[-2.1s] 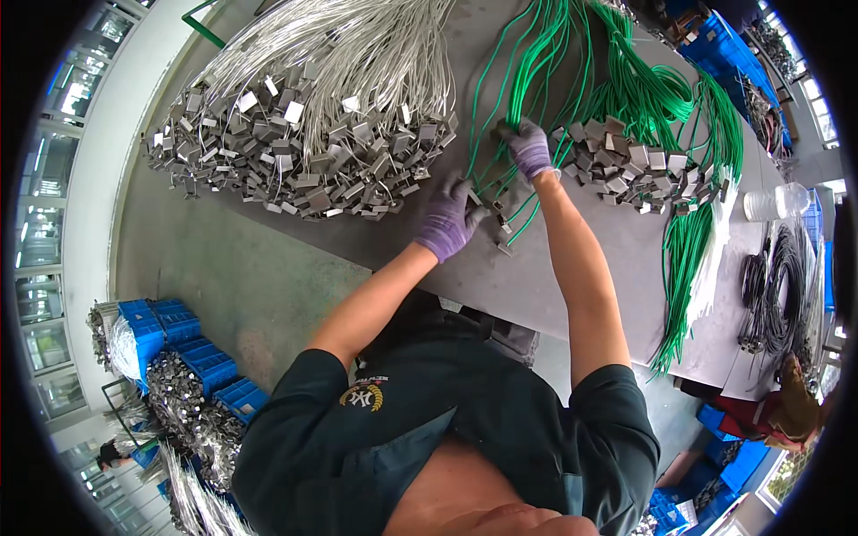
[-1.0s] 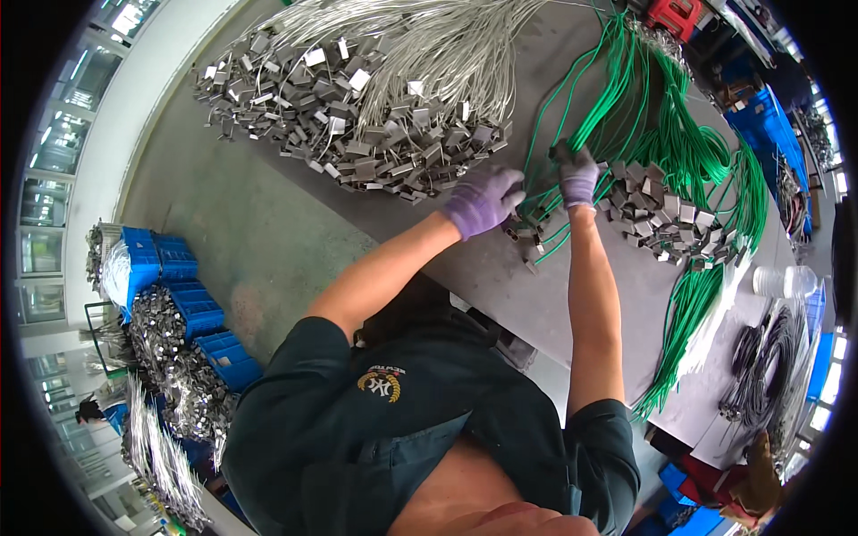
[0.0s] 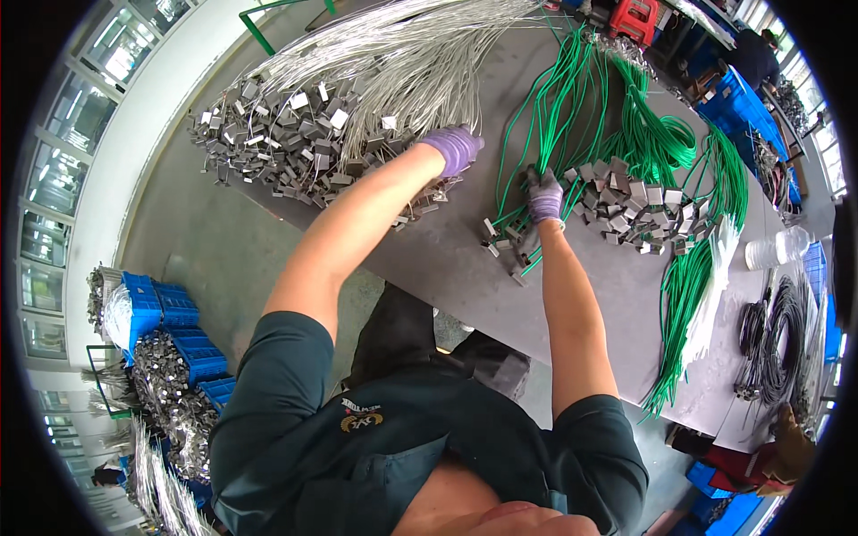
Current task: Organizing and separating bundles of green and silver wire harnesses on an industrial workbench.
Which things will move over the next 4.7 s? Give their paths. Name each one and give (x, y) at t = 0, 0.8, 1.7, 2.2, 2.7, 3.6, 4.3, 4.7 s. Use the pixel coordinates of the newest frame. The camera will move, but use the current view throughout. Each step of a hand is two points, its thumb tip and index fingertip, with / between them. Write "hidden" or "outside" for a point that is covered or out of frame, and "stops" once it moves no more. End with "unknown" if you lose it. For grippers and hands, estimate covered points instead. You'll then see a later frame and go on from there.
bundle of green sleeves: (550, 121) (543, 124) (542, 116) (544, 119) (548, 115) (542, 115) (529, 115) (525, 111)
pair of silver wires with metal end blocks: hidden hidden (392, 182) (403, 237) (418, 216) (388, 300) (392, 287) (408, 220)
left hand: (464, 157)/(470, 147) (453, 172)/(453, 162) (402, 212)/(388, 199) (389, 289)/(385, 279) (440, 177)/(441, 197) (327, 412)/(329, 406) (341, 415)/(345, 396) (397, 258)/(398, 261)
right hand: (529, 169)/(532, 167) (523, 168)/(525, 166) (526, 165)/(527, 163) (527, 165)/(530, 163) (530, 164)/(531, 164) (527, 163)/(529, 163) (491, 150)/(486, 151) (489, 145)/(485, 146)

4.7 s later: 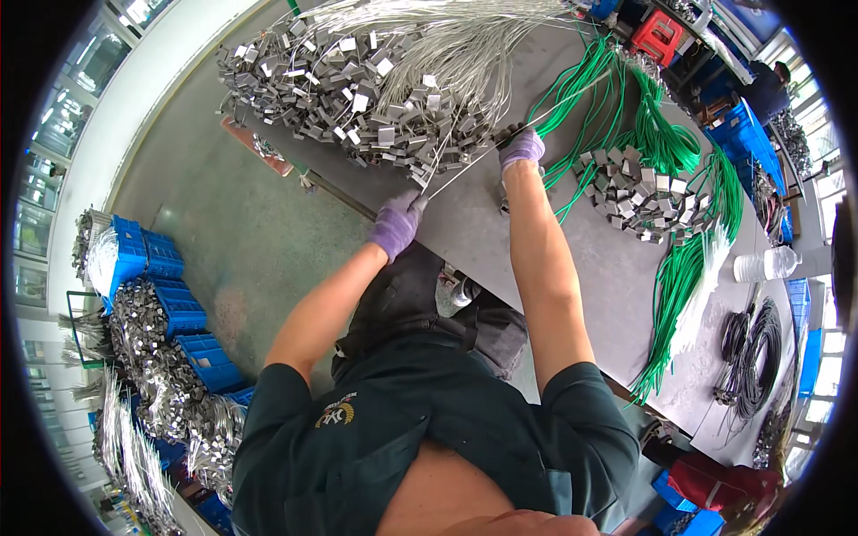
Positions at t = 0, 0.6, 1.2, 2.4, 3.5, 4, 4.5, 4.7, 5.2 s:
bundle of green sleeves: (563, 100) (540, 121) (573, 101) (578, 95) (575, 100) (568, 105) (585, 110) (584, 113) (587, 120)
pair of silver wires with metal end blocks: (442, 172) (451, 273) (429, 233) (419, 235) (417, 240) (407, 234) (409, 245) stops
left hand: (425, 206)/(425, 209) (363, 333)/(367, 327) (343, 316)/(348, 319) (343, 319)/(347, 322) (339, 319)/(344, 327) (367, 272)/(369, 277) (368, 280)/(372, 286) stops
right hand: (524, 123)/(521, 124) (502, 144)/(491, 146) (561, 114)/(557, 112) (572, 102)/(566, 105) (570, 107)/(560, 105) (545, 111)/(535, 107) (560, 110)/(556, 111) (557, 111)/(555, 112) (564, 115)/(561, 117)

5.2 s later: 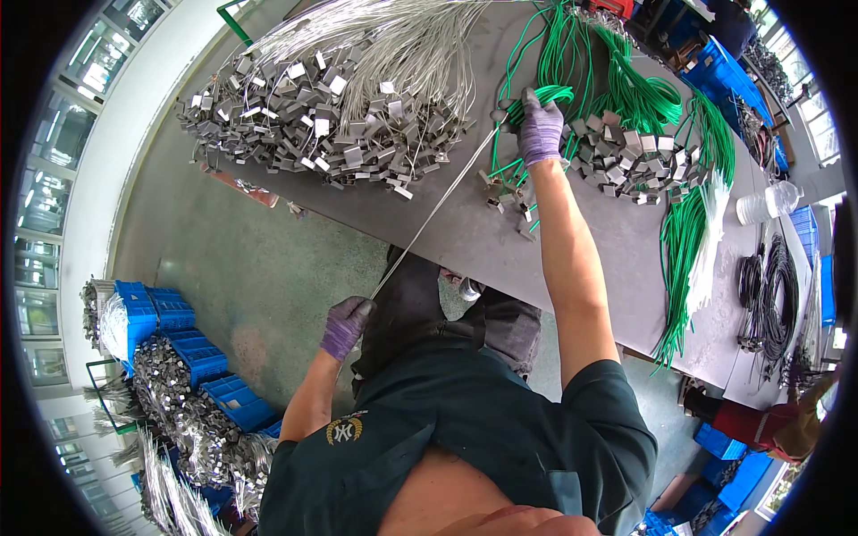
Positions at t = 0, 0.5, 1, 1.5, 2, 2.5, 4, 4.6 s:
bundle of green sleeves: (550, 91) (546, 93) (545, 98) (545, 105) (544, 104) (512, 109) (507, 89) (501, 83)
pair of silver wires with metal end blocks: (397, 264) (396, 271) (397, 272) (395, 271) (396, 274) (393, 267) (376, 243) (386, 244)
left hand: (368, 303)/(373, 308) (371, 310)/(374, 311) (375, 308)/(378, 312) (374, 308)/(377, 309) (377, 307)/(380, 310) (388, 281)/(391, 288) (370, 257)/(375, 262) (380, 255)/(384, 261)
right hand: (525, 92)/(522, 95) (513, 98)/(512, 103) (506, 108)/(505, 110) (508, 113)/(508, 116) (508, 114)/(508, 116) (470, 151)/(466, 151) (461, 119)/(462, 132) (465, 112)/(471, 121)

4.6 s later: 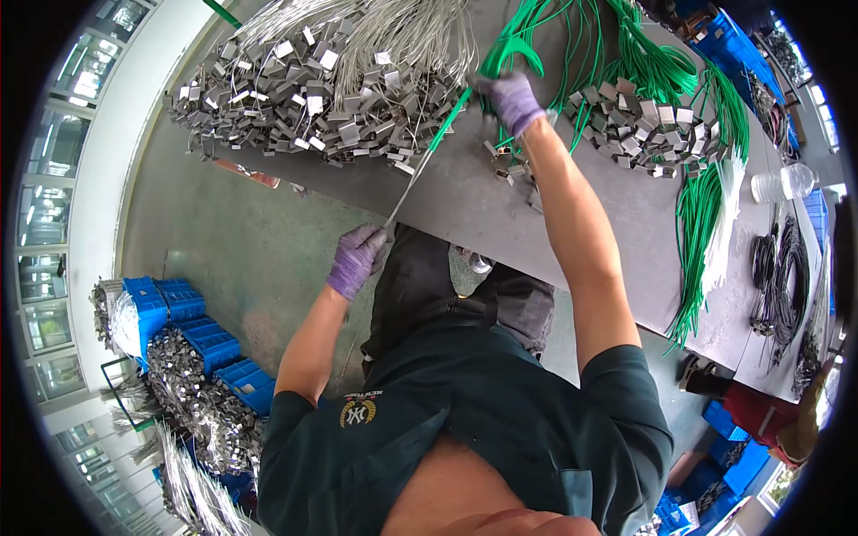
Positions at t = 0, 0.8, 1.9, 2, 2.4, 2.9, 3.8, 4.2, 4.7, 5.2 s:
bundle of green sleeves: (507, 48) (507, 76) (490, 81) (495, 76) (492, 91) (483, 97) (501, 92) (493, 108) (491, 118) (479, 121)
pair of silver wires with metal end blocks: (390, 222) (397, 235) (422, 214) (426, 211) (424, 215) (430, 221) (431, 210) (424, 203) (428, 206) (438, 218)
left hand: (384, 234)/(389, 241) (395, 245)/(397, 254) (425, 224)/(428, 232) (422, 228)/(428, 231) (420, 236)/(427, 240) (436, 237)/(430, 235) (416, 209)/(433, 225) (374, 173)/(405, 189) (387, 166)/(414, 193) (396, 166)/(425, 192)
right hand: (469, 80)/(476, 89) (477, 92)/(480, 103) (461, 123)/(469, 136) (473, 100)/(477, 109) (467, 125)/(470, 138) (456, 138)/(456, 140) (478, 118)/(476, 134) (458, 143)/(458, 156) (455, 153)/(460, 163) (444, 168)/(456, 180)

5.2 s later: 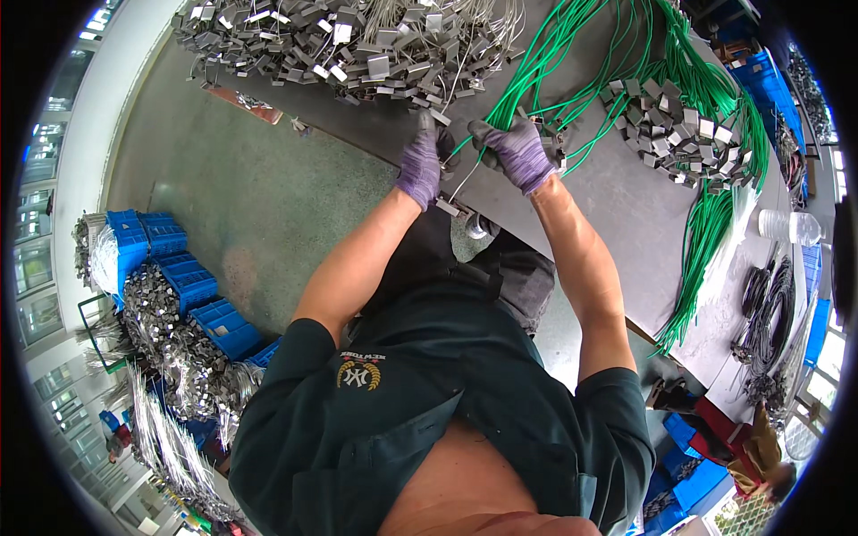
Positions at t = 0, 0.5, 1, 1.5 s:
bundle of green sleeves: (520, 83) (534, 82) (546, 85) (553, 86)
pair of silver wires with metal end blocks: (456, 174) (470, 177) (481, 154) (489, 143)
left hand: (420, 112)/(445, 145) (473, 110)/(478, 133) (481, 123)/(484, 129) (492, 114)/(495, 108)
right hand: (474, 123)/(482, 138) (490, 124)/(491, 135) (510, 117)/(506, 120) (517, 115)/(516, 126)

